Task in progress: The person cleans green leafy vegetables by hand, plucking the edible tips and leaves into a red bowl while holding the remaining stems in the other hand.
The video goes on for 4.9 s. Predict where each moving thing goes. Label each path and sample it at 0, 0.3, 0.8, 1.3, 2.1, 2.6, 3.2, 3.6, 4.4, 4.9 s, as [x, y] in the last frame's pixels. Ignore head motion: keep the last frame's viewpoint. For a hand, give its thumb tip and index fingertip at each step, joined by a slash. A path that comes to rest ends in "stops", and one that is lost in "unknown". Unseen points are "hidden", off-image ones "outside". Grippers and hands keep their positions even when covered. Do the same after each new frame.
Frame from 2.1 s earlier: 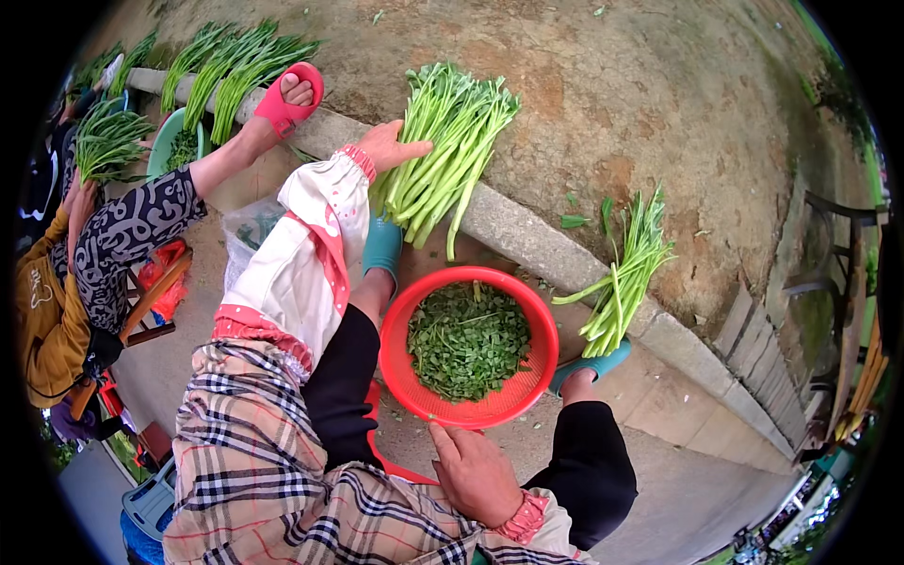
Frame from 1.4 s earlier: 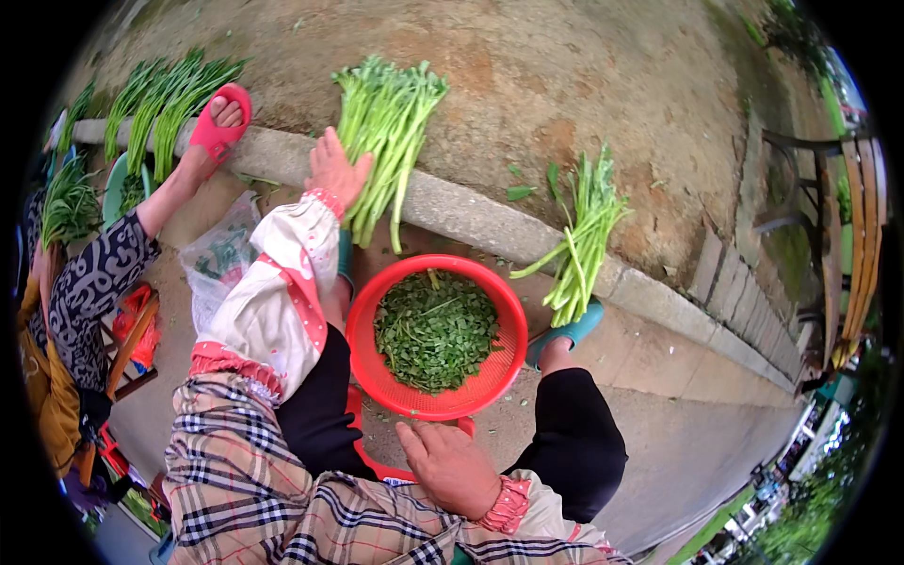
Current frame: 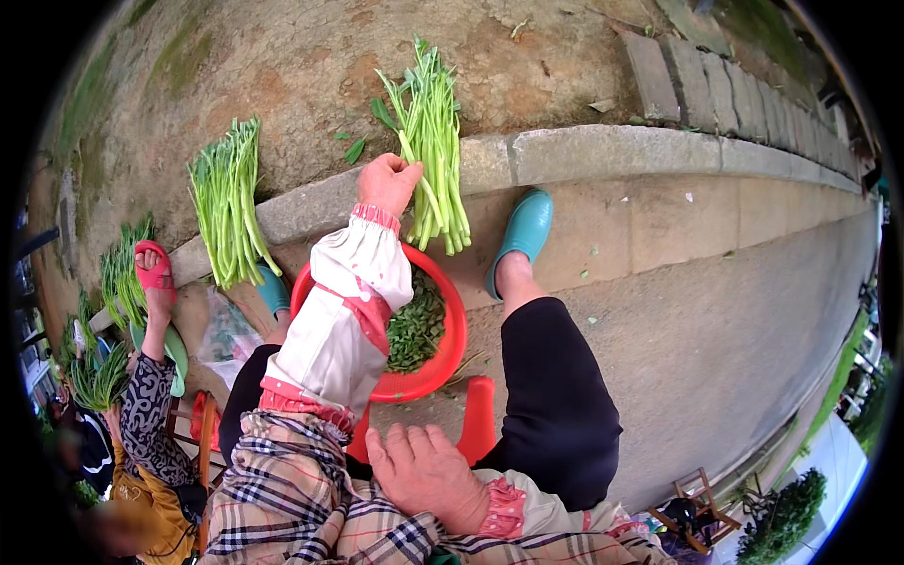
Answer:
bunch of leafy water spinach stems: [434, 153] [434, 153] [434, 140] [419, 138] [232, 245] [200, 476] [273, 538] outside [345, 553] outside
left hand: [417, 166]/[408, 174] [429, 155]/[374, 145] [444, 179]/[404, 129] [427, 168]/[392, 118] [262, 269]/[258, 211] [283, 493]/[245, 466] [366, 538]/[314, 513] outside/[316, 547] [362, 549]/[308, 500] outside/[373, 543]
right hand: [385, 462]/[377, 429] [388, 464]/[383, 431] [411, 460]/[410, 427] [414, 466]/[409, 432] [404, 452]/[390, 426] [390, 476]/[374, 439] [374, 542]/[336, 535] [373, 552]/[348, 528] [386, 544]/[373, 510] [405, 564]/[378, 526]

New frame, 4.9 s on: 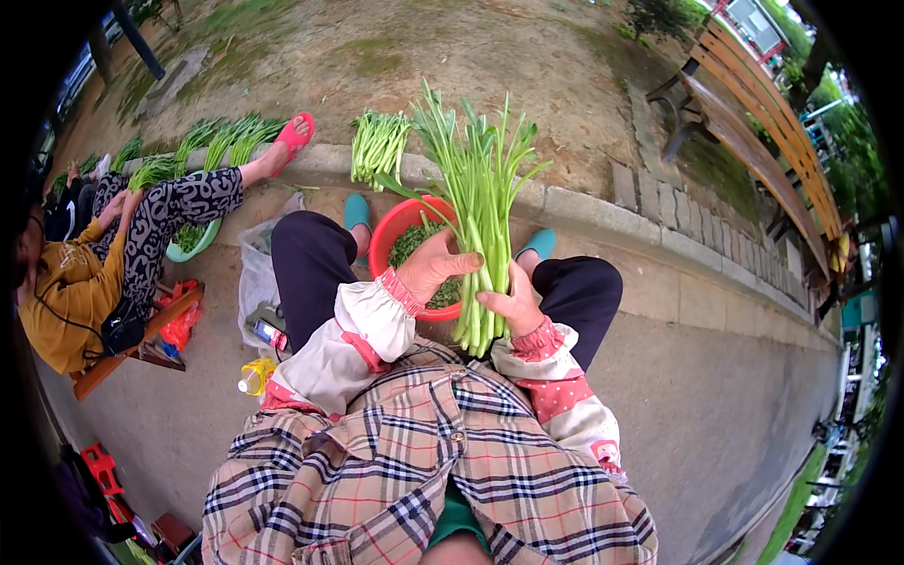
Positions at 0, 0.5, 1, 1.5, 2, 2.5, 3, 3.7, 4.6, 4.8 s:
bunch of leafy water spinach stems: [482, 226] [458, 226] [452, 224] [436, 193] [451, 207] [446, 205] [454, 208] [454, 204] [458, 220] [480, 215]
left hand: [481, 254]/[489, 231] [481, 251]/[485, 227] [464, 258]/[484, 226] [468, 225]/[468, 209] [494, 245]/[493, 222] [489, 231]/[483, 223] [496, 245]/[498, 225] [488, 231]/[495, 218] [502, 263]/[504, 248] [509, 273]/[508, 240]
right hand: [480, 297]/[476, 251] [460, 311]/[453, 262] [475, 278]/[452, 274] [475, 266]/[484, 231] [473, 282]/[489, 230] [473, 275]/[486, 235] [477, 278]/[494, 240] [472, 274]/[494, 231] [472, 280]/[489, 249] [480, 277]/[497, 248]

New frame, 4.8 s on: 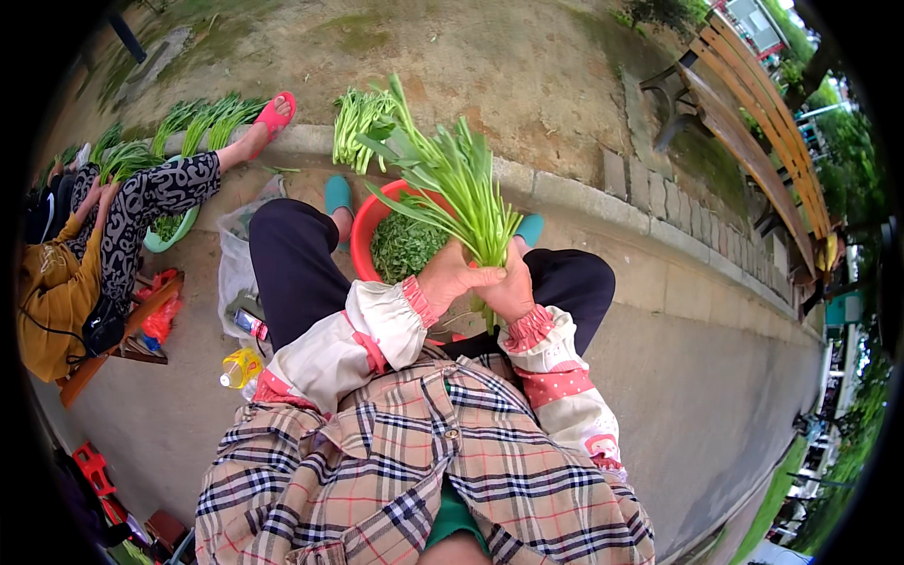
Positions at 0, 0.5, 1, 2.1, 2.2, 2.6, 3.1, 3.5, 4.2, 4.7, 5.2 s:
bunch of leafy water spinach stems: [470, 205] [468, 200] [471, 197] [486, 212] [482, 215] [512, 208] [531, 216] [536, 220] [525, 223] [509, 223] [522, 219]
left hand: [500, 268]/[499, 232] [496, 251]/[482, 212] [454, 248]/[454, 217] [403, 237]/[405, 227] [403, 235]/[402, 227] [398, 238]/[397, 227] [524, 484]/[566, 455] [454, 482]/[492, 468] [441, 201]/[445, 195] [396, 174]/[398, 168] [416, 225]/[421, 214]
right hand: [468, 269]/[486, 238] [470, 262]/[478, 225] [479, 249]/[480, 228] [491, 272]/[495, 242] [489, 276]/[490, 252] [492, 273]/[493, 254] [499, 276]/[499, 252] [497, 279]/[498, 249] [490, 284]/[493, 255] [483, 290]/[485, 258] [492, 286]/[493, 252]

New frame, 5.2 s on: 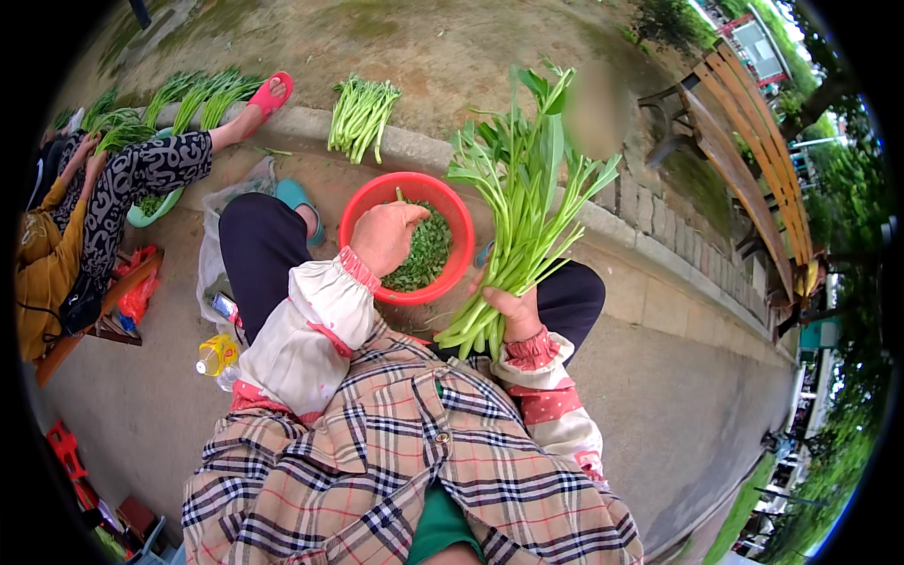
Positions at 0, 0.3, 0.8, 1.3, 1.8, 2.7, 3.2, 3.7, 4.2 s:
left hand: [415, 224]/[421, 214] [465, 235]/[463, 228] [503, 132]/[491, 129] [416, 211]/[423, 194] [385, 214]/[393, 202] [405, 183]/[414, 172] [436, 161]/[443, 158] [404, 160]/[408, 151] [405, 204]/[408, 194]
right hand: [488, 294]/[490, 259] [481, 292]/[484, 267] [475, 293]/[482, 266] [482, 291]/[488, 269] [485, 291]/[491, 270] [492, 316]/[496, 280] [488, 318]/[491, 283] [480, 319]/[483, 281] [481, 308]/[486, 283]

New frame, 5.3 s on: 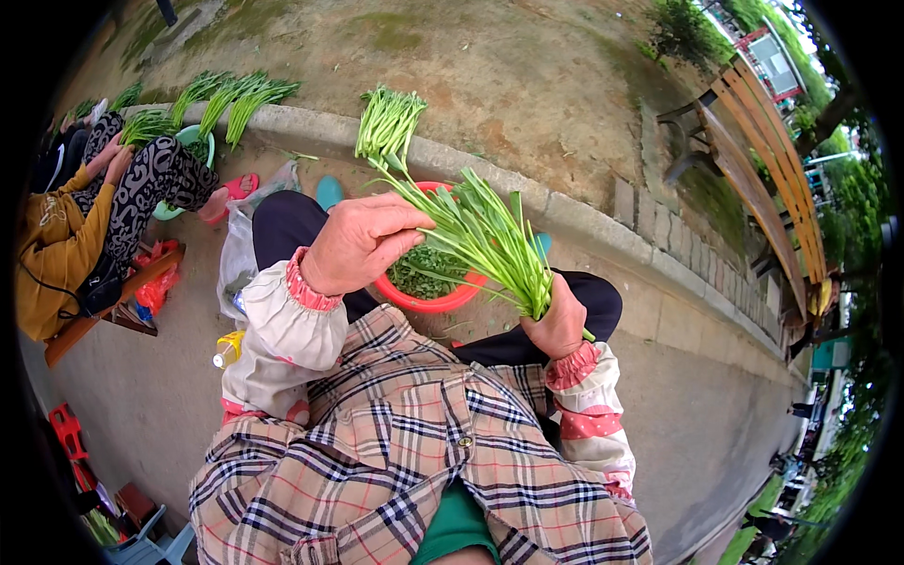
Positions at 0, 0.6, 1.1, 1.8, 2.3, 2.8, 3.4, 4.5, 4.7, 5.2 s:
bunch of leafy water spinach stems: [497, 251] [490, 257] [492, 255] [505, 245] [492, 254] [491, 253] [495, 257] [486, 280] [487, 279] [481, 272]
left hand: [412, 235]/[426, 222] [398, 247]/[408, 236] [360, 201]/[371, 197] [399, 229]/[400, 225] [371, 186]/[382, 178] [373, 177]/[378, 175] [398, 209]/[402, 190] [425, 240]/[440, 224] [426, 239]/[437, 226] [379, 154]/[387, 148]

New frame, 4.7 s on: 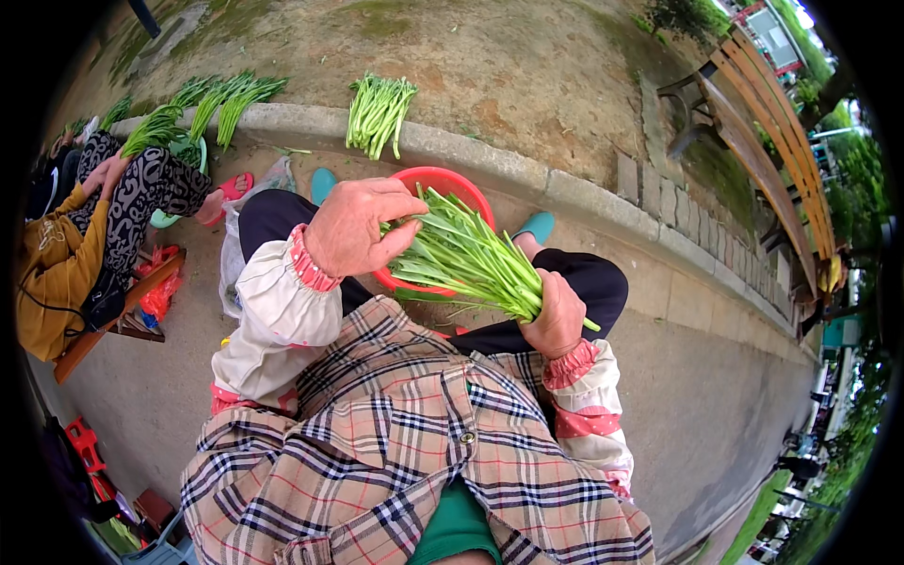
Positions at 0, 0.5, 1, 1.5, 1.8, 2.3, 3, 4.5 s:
bunch of leafy water spinach stems: [482, 263] [475, 256] [517, 225] [498, 236] [494, 240] [494, 236] [569, 214] [541, 234]
left hand: [408, 225]/[419, 211] [356, 142]/[364, 135] [397, 210]/[395, 214] [366, 226]/[367, 218] [412, 209]/[427, 182] [395, 174]/[401, 162] [413, 210]/[417, 183] [375, 131]/[375, 125]
right hand: [519, 302]/[535, 273] [524, 300]/[535, 270] [538, 291]/[553, 256] [528, 295]/[546, 262] [529, 294]/[544, 261] [527, 293]/[539, 258] [539, 285]/[543, 272] [520, 304]/[527, 283]

